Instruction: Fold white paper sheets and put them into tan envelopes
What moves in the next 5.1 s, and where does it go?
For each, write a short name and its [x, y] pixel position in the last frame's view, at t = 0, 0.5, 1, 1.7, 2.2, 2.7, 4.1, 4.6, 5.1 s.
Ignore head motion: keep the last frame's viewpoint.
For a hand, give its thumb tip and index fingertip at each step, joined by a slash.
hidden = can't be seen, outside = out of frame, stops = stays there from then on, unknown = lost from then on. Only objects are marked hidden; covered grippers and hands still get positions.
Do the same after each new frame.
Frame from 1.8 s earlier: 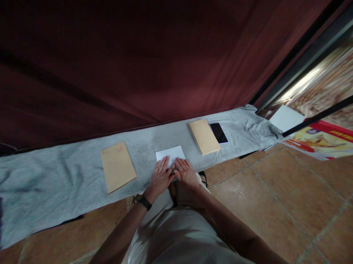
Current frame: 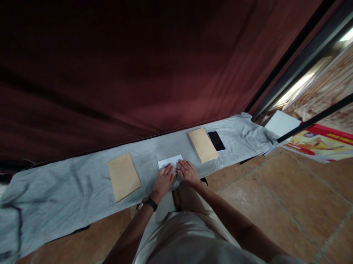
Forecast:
left hand: [174, 175]/[174, 168] [174, 169]/[174, 162] [180, 163]/[181, 156] [171, 179]/[169, 170] [175, 176]/[174, 167] [181, 170]/[182, 163] [165, 170]/[164, 170] [165, 174]/[164, 171] [164, 175]/[164, 173]
right hand: [179, 171]/[177, 164] [183, 170]/[179, 163] [185, 180]/[181, 172] [181, 171]/[179, 164] [185, 168]/[184, 162] [186, 166]/[182, 163] [182, 165]/[183, 165] [183, 170]/[181, 163] [174, 181]/[171, 172]

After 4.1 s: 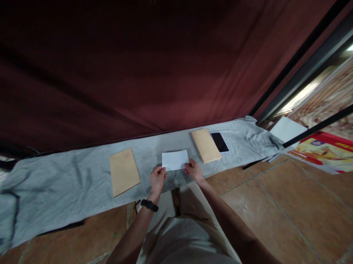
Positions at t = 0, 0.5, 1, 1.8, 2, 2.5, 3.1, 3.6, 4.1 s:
left hand: [166, 167]/[164, 167] [165, 172]/[165, 168] [165, 172]/[165, 171] [174, 170]/[173, 160] [173, 170]/[172, 160] [171, 170]/[166, 160] [171, 188]/[168, 175] [174, 188]/[170, 176] [173, 187]/[173, 176]
right hand: [184, 164]/[184, 164] [184, 168]/[183, 161] [174, 179]/[171, 170] [178, 169]/[176, 163] [175, 166]/[175, 160] [181, 166]/[182, 156] [181, 166]/[182, 156] [181, 166]/[182, 156] [175, 181]/[171, 172]

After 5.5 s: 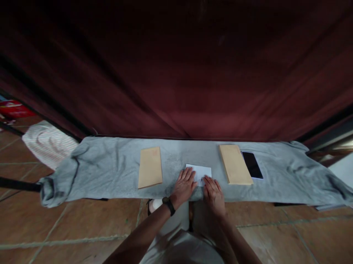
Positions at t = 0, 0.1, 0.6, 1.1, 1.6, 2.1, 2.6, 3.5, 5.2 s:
tan envelope: [150, 167] [150, 167] [150, 167] [155, 165] [172, 167] [177, 172] [180, 176] [185, 190] [204, 226]
left hand: [196, 183]/[195, 173] [195, 182]/[195, 172] [144, 171]/[139, 168] [152, 168]/[149, 168] [174, 176]/[170, 176] [178, 181]/[176, 179] [183, 190]/[182, 189] [182, 202]/[190, 181] [200, 241]/[214, 222]
right hand: [207, 189]/[203, 180] [208, 185]/[206, 177] [208, 181]/[211, 174] [209, 180]/[211, 172] [188, 181]/[187, 178] [193, 180]/[191, 179] [195, 184]/[192, 182] [202, 194]/[197, 193] unknown

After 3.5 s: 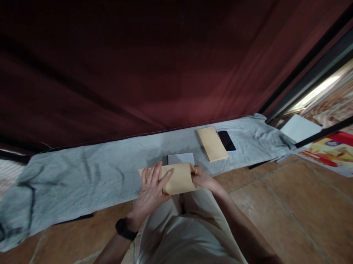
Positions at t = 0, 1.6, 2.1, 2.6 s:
tan envelope: [169, 180] [192, 205] [186, 203] [189, 205]
left hand: [168, 191]/[171, 171] [191, 218]/[199, 198] [190, 215]/[200, 198] [187, 219]/[197, 199]

